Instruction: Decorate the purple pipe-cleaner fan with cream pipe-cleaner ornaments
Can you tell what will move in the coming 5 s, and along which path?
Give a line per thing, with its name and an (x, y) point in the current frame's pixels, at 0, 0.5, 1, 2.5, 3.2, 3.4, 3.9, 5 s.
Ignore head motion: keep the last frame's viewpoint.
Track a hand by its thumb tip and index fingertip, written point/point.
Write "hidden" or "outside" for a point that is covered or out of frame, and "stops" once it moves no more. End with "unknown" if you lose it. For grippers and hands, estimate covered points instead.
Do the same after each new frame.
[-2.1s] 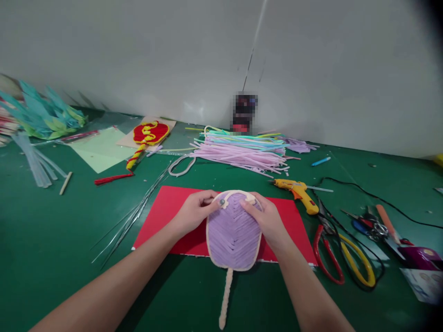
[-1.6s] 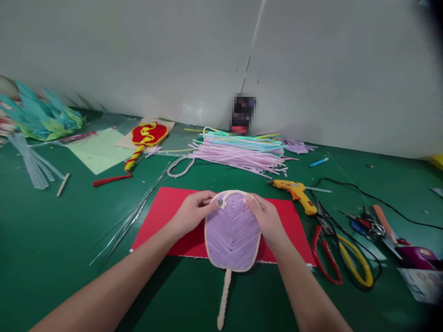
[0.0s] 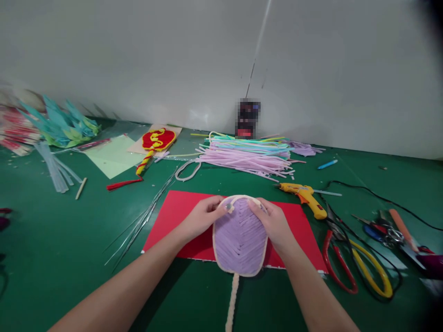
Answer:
purple pipe-cleaner fan with cream trim and handle: (239, 240) (237, 242) (237, 239) (232, 265) (234, 267) (234, 267) (233, 268) (233, 261)
left hand: (229, 207)/(231, 210) (230, 209)/(225, 216) (228, 207)/(225, 213) (234, 223)/(230, 227) (234, 223)/(228, 228) (235, 224)/(228, 229) (234, 224)/(229, 230) (232, 216)/(229, 223)
right hand: (249, 202)/(245, 205) (247, 203)/(246, 209) (247, 208)/(245, 207) (237, 214)/(238, 224) (237, 215)/(242, 226) (236, 214)/(241, 225) (236, 215)/(242, 226) (238, 220)/(235, 219)

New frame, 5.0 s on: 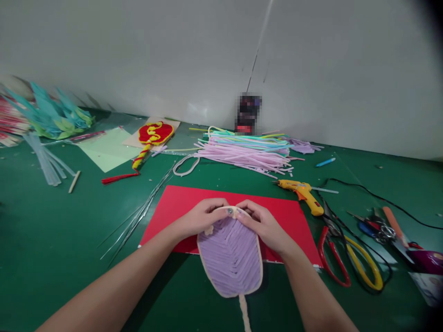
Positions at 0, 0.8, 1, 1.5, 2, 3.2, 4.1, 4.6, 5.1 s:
purple pipe-cleaner fan with cream trim and handle: (231, 255) (227, 257) (226, 257) (227, 260) (229, 267) (229, 264) (232, 243) (223, 255) (226, 254)
left hand: (231, 211)/(228, 218) (230, 211)/(222, 220) (230, 212)/(222, 221) (227, 211)/(221, 220) (232, 215)/(225, 222) (233, 211)/(229, 220) (232, 211)/(230, 208) (226, 201)/(216, 211) (227, 202)/(219, 212)
right hand: (237, 215)/(234, 214) (231, 220)/(233, 220) (230, 220)/(233, 221) (230, 220)/(233, 220) (236, 224)/(237, 224) (237, 220)/(237, 220) (247, 205)/(246, 207) (235, 219)/(234, 216) (237, 217)/(236, 215)

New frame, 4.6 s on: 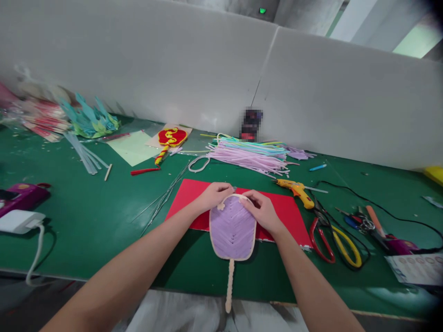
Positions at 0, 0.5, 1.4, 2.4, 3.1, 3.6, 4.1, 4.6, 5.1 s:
purple pipe-cleaner fan with cream trim and handle: (233, 230) (235, 228) (236, 227) (234, 228) (234, 228) (234, 227) (234, 227) (236, 228) (239, 215)
left hand: (235, 189)/(226, 197) (236, 189)/(229, 198) (240, 197)/(234, 204) (237, 185)/(233, 203) (241, 198)/(237, 204) (236, 185)/(234, 201) (238, 191)/(230, 200) (239, 192)/(233, 201) (234, 189)/(232, 196)
right hand: (243, 201)/(241, 201) (244, 200)/(242, 200) (245, 199)/(242, 199) (244, 199)/(242, 200) (244, 199)/(241, 199) (244, 199)/(242, 200) (244, 200)/(241, 199) (245, 199)/(243, 199) (257, 187)/(250, 188)

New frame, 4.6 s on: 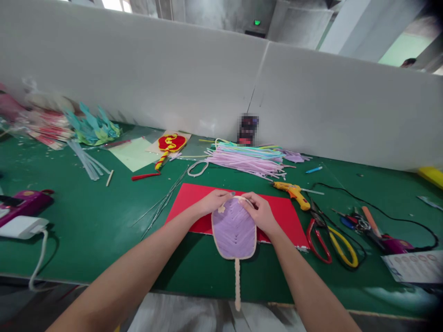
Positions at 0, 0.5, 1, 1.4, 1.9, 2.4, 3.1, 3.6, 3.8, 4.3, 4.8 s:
purple pipe-cleaner fan with cream trim and handle: (235, 231) (237, 217) (232, 216) stops
long cream pipe cleaner: hidden hidden hidden hidden hidden hidden (254, 134) (317, 97) (325, 119) (295, 137) (297, 206)
left hand: (237, 195)/(231, 204) (232, 193)/(230, 199) (218, 181)/(223, 185) (220, 186)/(224, 190) (219, 184)/(224, 192) (219, 183)/(223, 192) (219, 183)/(223, 192) (219, 183)/(223, 192) (220, 183)/(223, 192) (218, 181)/(223, 183) (230, 195)/(233, 195)
right hand: (242, 202)/(240, 202) (254, 190)/(248, 191) (252, 195)/(250, 188) (255, 201)/(252, 195) (262, 153)/(262, 155) (261, 148)/(258, 148) (271, 127)/(269, 129) (296, 115)/(294, 115) (283, 121)/(281, 125) (249, 144)/(244, 149) (257, 187)/(253, 187)

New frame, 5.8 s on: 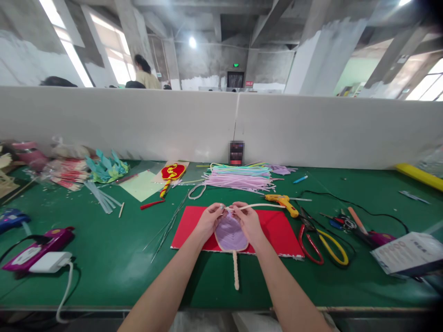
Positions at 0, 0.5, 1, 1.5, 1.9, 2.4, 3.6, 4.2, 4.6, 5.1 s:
long cream pipe cleaner: (258, 205) (262, 208) (262, 206) (259, 207) (270, 209) (257, 209) (270, 253) (272, 255) (272, 254) (272, 250)
left hand: (224, 208)/(223, 207) (211, 200)/(213, 202) (212, 201)/(215, 206) (221, 204)/(222, 205) (225, 210)/(226, 210) (221, 206)/(219, 202) (224, 237)/(223, 221) (224, 238)/(224, 221) unknown
right hand: (235, 208)/(235, 204) (242, 203)/(244, 202) (243, 203)/(246, 203) (239, 205)/(241, 206) (232, 210)/(234, 211) (233, 209)/(233, 210) (238, 234)/(240, 239) stops

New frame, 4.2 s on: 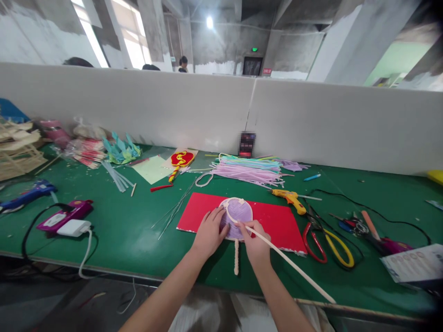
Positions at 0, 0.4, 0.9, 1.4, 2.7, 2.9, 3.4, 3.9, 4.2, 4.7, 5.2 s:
long cream pipe cleaner: (273, 247) (274, 246) (274, 243) (275, 240) (259, 215) (257, 212) (261, 210) (255, 202) (243, 203) (240, 206) (240, 208)
right hand: (241, 224)/(241, 228) (241, 224)/(241, 228) (242, 224)/(241, 227) (242, 222)/(241, 228) (244, 218)/(246, 217) (243, 218)/(246, 211) (253, 208)/(256, 207) (250, 205)/(248, 206) (245, 206)/(239, 204) (241, 212)/(233, 212) (241, 212)/(233, 212)

